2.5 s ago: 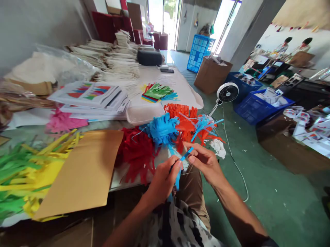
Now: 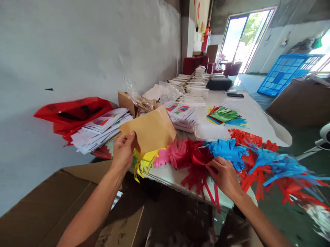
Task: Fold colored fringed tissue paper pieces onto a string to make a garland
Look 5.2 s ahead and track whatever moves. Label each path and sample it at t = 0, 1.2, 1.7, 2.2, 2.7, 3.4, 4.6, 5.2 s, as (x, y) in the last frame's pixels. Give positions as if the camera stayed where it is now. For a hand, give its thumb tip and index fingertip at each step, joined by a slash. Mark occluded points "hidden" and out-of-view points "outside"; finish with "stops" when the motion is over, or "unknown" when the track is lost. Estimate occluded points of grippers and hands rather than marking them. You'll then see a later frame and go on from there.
tan paper envelope: (151, 130) (169, 116) (173, 115) (177, 125) stops
red fringed tissue sheet: (199, 161) (199, 158) (199, 157) (201, 156) (203, 157) (201, 153) outside (268, 192)
left hand: (135, 131)/(135, 131) (155, 95)/(156, 96) (160, 102)/(158, 102) (169, 114)/(170, 109) (195, 154)/(196, 156) (195, 154)/(195, 156) (187, 148)/(190, 151) (283, 209)/(270, 204)
right hand: (207, 165)/(207, 167) (208, 163)/(207, 168) (208, 162)/(205, 166) (208, 163)/(205, 166) (213, 162)/(209, 163) (214, 155)/(214, 159) outside (294, 215)/(293, 214)

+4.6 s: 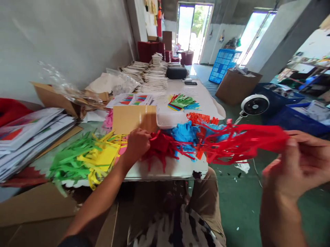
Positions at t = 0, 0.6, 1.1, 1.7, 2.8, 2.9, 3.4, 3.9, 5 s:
red fringed tissue sheet: (258, 139) (204, 155) (202, 167) (202, 153) (203, 169) (203, 168) (199, 168) (198, 167) (193, 166)
left hand: (149, 140)/(153, 142) (212, 163)/(207, 163) (196, 166)/(192, 164) (185, 165)/(195, 151) (193, 178)/(200, 179) (194, 178)/(198, 180) (190, 170)/(187, 172) (189, 167)/(187, 163) (175, 167)/(179, 166)
right hand: (292, 139)/(295, 142) (218, 164)/(218, 164) (211, 162)/(219, 166) (212, 169)/(207, 169) (212, 183)/(207, 173) (212, 179)/(206, 175) (208, 169)/(212, 174) (207, 169)/(212, 174) (209, 176)/(205, 172)

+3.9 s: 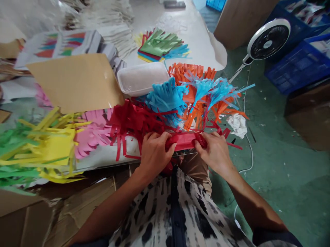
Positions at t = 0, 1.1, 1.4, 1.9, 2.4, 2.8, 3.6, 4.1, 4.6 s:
red fringed tissue sheet: (185, 141) (177, 144) (186, 140) (190, 142) (180, 145) (184, 144) (181, 142) (187, 141) (186, 141)
left hand: (173, 143)/(171, 139) (152, 150)/(157, 149) (179, 153)/(183, 150) (182, 146)/(187, 140) (129, 140)/(133, 122) (178, 151)/(181, 148) (170, 140)/(164, 146) (177, 147)/(185, 141) (179, 152)/(183, 146)
right hand: (196, 141)/(201, 146) (197, 151)/(192, 147) (194, 148)/(191, 146) (197, 147)/(192, 144) (197, 149)/(190, 147) (194, 150)/(188, 148) (192, 140)/(196, 142) (191, 140)/(195, 140) (197, 151)/(189, 147)

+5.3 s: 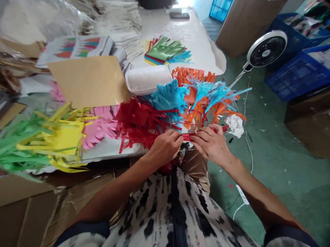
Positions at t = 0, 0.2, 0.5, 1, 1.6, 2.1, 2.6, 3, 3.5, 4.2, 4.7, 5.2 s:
red fringed tissue sheet: (186, 137) (185, 136) (184, 136) (182, 137) (184, 138) (186, 138) (184, 136) (183, 136) (186, 136) (179, 155) (172, 160) (168, 156)
left hand: (178, 143)/(181, 142) (183, 142)/(182, 140) (179, 142)/(180, 141) (171, 136)/(169, 138) (178, 139)/(183, 136) (176, 142)/(179, 141) (177, 135)/(175, 137) (175, 133)/(172, 134) (172, 140)/(181, 135) (174, 161)/(181, 158) (174, 164)/(176, 162) (168, 164)/(167, 165)
right hand: (193, 141)/(190, 138) (193, 139)/(190, 138) (188, 140)/(186, 137) (193, 136)/(195, 137) (190, 138)/(185, 138) (198, 144)/(192, 140) (191, 137)/(191, 138) (190, 134)/(193, 135) (197, 135)/(197, 133) (185, 156)/(180, 153) (181, 155)/(177, 152) (178, 150)/(169, 151)

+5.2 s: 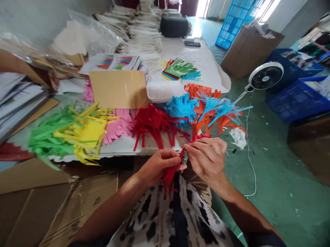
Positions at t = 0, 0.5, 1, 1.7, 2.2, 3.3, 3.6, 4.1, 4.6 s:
red fringed tissue sheet: (182, 154) (176, 154) (154, 149) (145, 152) hidden (160, 186) (158, 196) (145, 207) (140, 213)
left hand: (182, 160)/(179, 162) (181, 152)/(177, 155) (155, 132)/(152, 136) (144, 145)/(145, 144) unknown
right hand: (190, 150)/(184, 149) (181, 147)/(178, 148) (170, 141)/(166, 136) (156, 97)/(157, 96) (149, 97)/(146, 99) (170, 182)/(167, 182) (171, 193)/(168, 192) (159, 208)/(157, 203) (152, 217)/(152, 211)

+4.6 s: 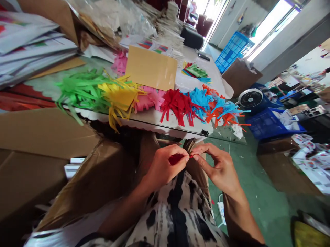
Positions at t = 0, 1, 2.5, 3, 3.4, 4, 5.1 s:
red fringed tissue sheet: (180, 158) (183, 146) (187, 133) (186, 135) (186, 135) stops
left hand: (186, 156)/(188, 159) (188, 145)/(188, 147) (193, 132)/(193, 133) (193, 132)/(193, 135) (193, 133)/(193, 135) stops
right hand: (195, 157)/(193, 154) (195, 145)/(193, 143) (195, 133)/(196, 129) (194, 134)/(194, 133) (195, 134)/(194, 133) (193, 135)/(192, 133) (195, 135)/(194, 137)

